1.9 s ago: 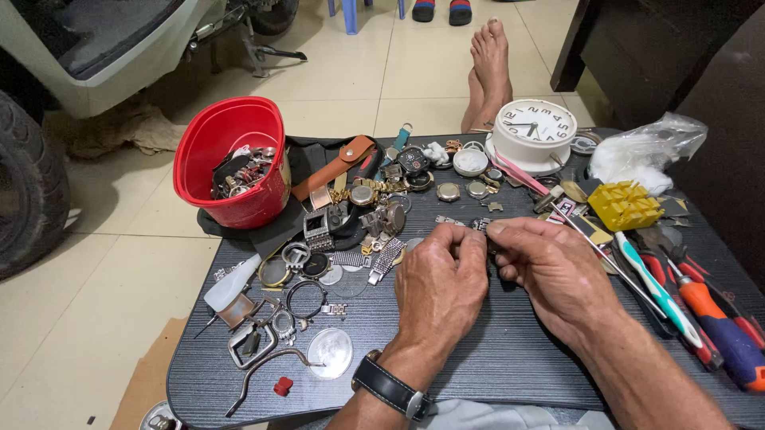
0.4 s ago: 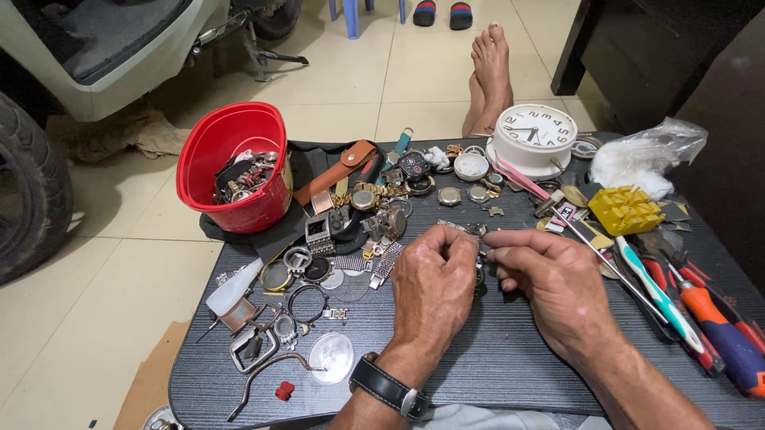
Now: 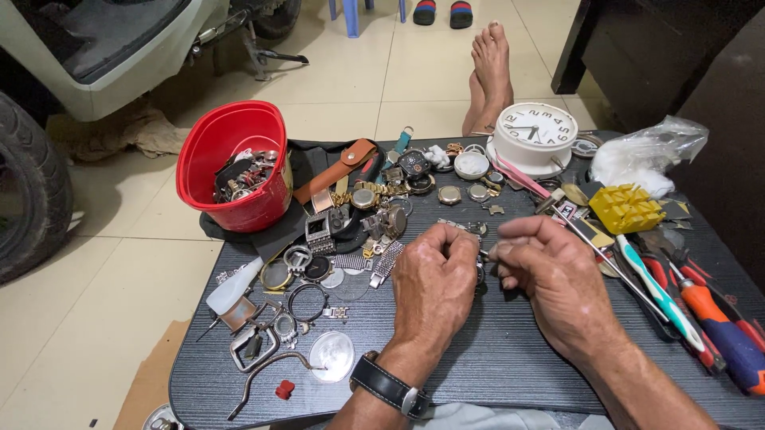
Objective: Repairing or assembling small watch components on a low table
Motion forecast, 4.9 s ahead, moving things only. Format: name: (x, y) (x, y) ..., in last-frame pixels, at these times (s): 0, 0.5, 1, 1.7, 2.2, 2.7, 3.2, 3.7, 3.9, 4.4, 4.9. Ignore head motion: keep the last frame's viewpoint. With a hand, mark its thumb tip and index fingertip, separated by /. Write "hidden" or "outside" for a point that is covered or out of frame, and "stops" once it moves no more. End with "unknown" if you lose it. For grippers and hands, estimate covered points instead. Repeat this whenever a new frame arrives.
left hand: (464, 244)/(471, 255) (468, 243)/(472, 262) (467, 247)/(470, 264) stops
right hand: (509, 253)/(503, 233) (501, 257)/(505, 232) (501, 258)/(505, 234) (502, 262)/(506, 241) (505, 261)/(480, 240) (502, 258)/(485, 244) (503, 265)/(484, 246) (500, 263)/(505, 230) (501, 262)/(508, 234) (500, 265)/(508, 242) (500, 266)/(508, 246)

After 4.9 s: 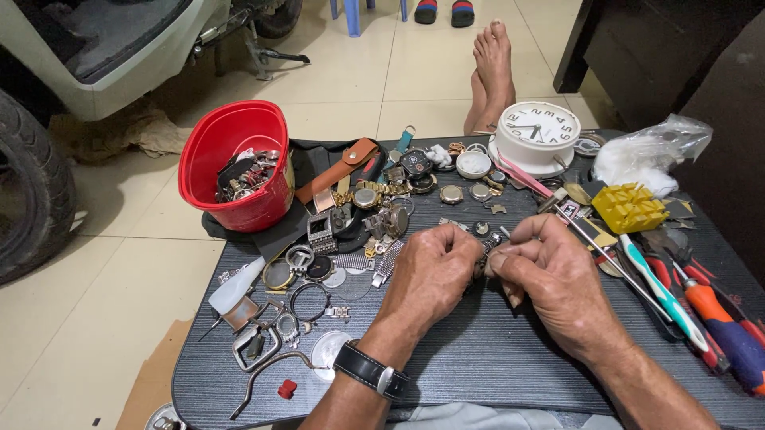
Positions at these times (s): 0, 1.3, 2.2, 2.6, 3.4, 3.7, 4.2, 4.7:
right hand: (502, 264)/(509, 244) (502, 262)/(513, 244) (502, 264)/(481, 240) (496, 279)/(476, 232) (500, 270)/(500, 220) (496, 257)/(511, 230) (500, 261)/(506, 237) (502, 261)/(507, 241)

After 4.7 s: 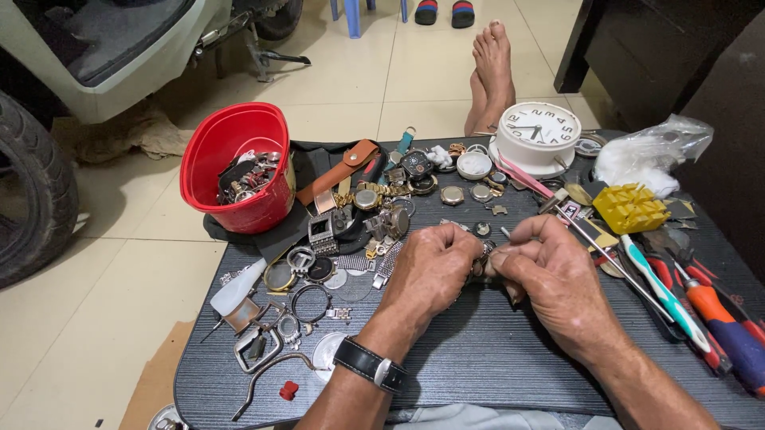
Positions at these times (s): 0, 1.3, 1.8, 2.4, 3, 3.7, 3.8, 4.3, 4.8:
dark metal-bracelet wristwatch: (480, 263) (466, 272) (466, 272) stops
right hand: (503, 261)/(509, 242) (502, 260)/(513, 239) (503, 259)/(515, 238) (505, 258)/(513, 239) (496, 257)/(488, 239) stops

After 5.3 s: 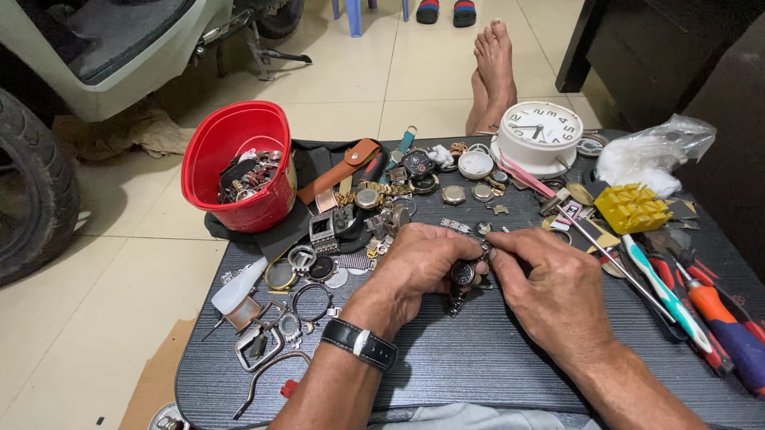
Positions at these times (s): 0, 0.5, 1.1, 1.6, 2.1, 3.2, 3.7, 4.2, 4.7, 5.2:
left hand: (476, 254)/(481, 260) (479, 250)/(481, 259) (478, 259)/(483, 246) (480, 258)/(473, 236) (481, 254)/(482, 259) stops
right hand: (500, 258)/(491, 241) (507, 232)/(497, 257) (507, 238)/(501, 250) (509, 238)/(501, 246) (500, 243)/(499, 258) (502, 261)/(488, 256) (509, 263)/(512, 239) (501, 266)/(506, 242) stops

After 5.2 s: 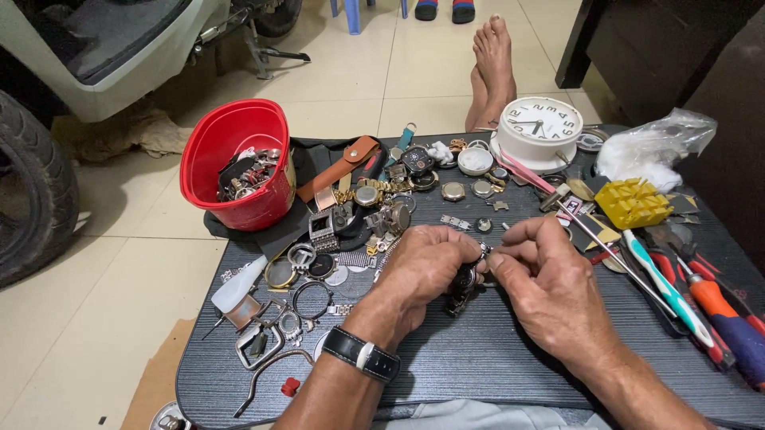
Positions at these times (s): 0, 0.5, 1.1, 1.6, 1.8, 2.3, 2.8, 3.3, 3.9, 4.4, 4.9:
right hand: (500, 262)/(506, 244) (500, 263)/(508, 242) (496, 271)/(503, 253) (505, 259)/(494, 233) (517, 252)/(504, 243) (495, 269)/(488, 258) (508, 250)/(500, 241) (509, 248)/(509, 238) (493, 260)/(489, 250) (490, 263)/(486, 255) (499, 259)/(490, 254)

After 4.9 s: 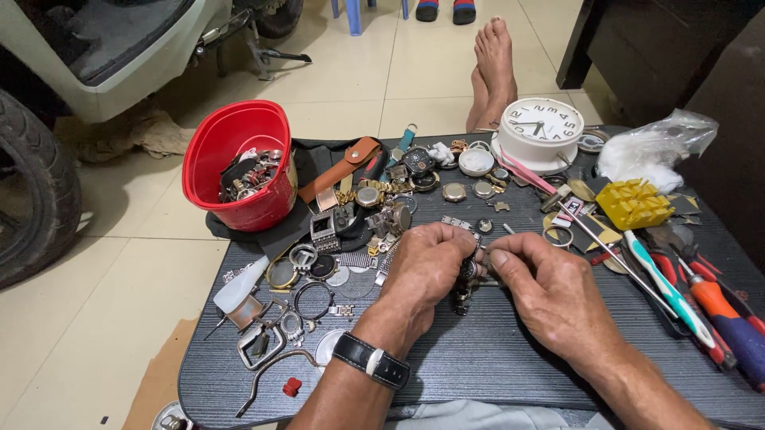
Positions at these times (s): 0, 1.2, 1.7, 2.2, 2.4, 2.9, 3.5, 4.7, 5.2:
right hand: (500, 260)/(491, 255) (496, 254)/(493, 260) (497, 249)/(494, 255) (498, 252)/(495, 255) (498, 252)/(495, 255) (497, 252)/(495, 255) (499, 250)/(496, 254) (504, 253)/(511, 232) (499, 253)/(512, 233)

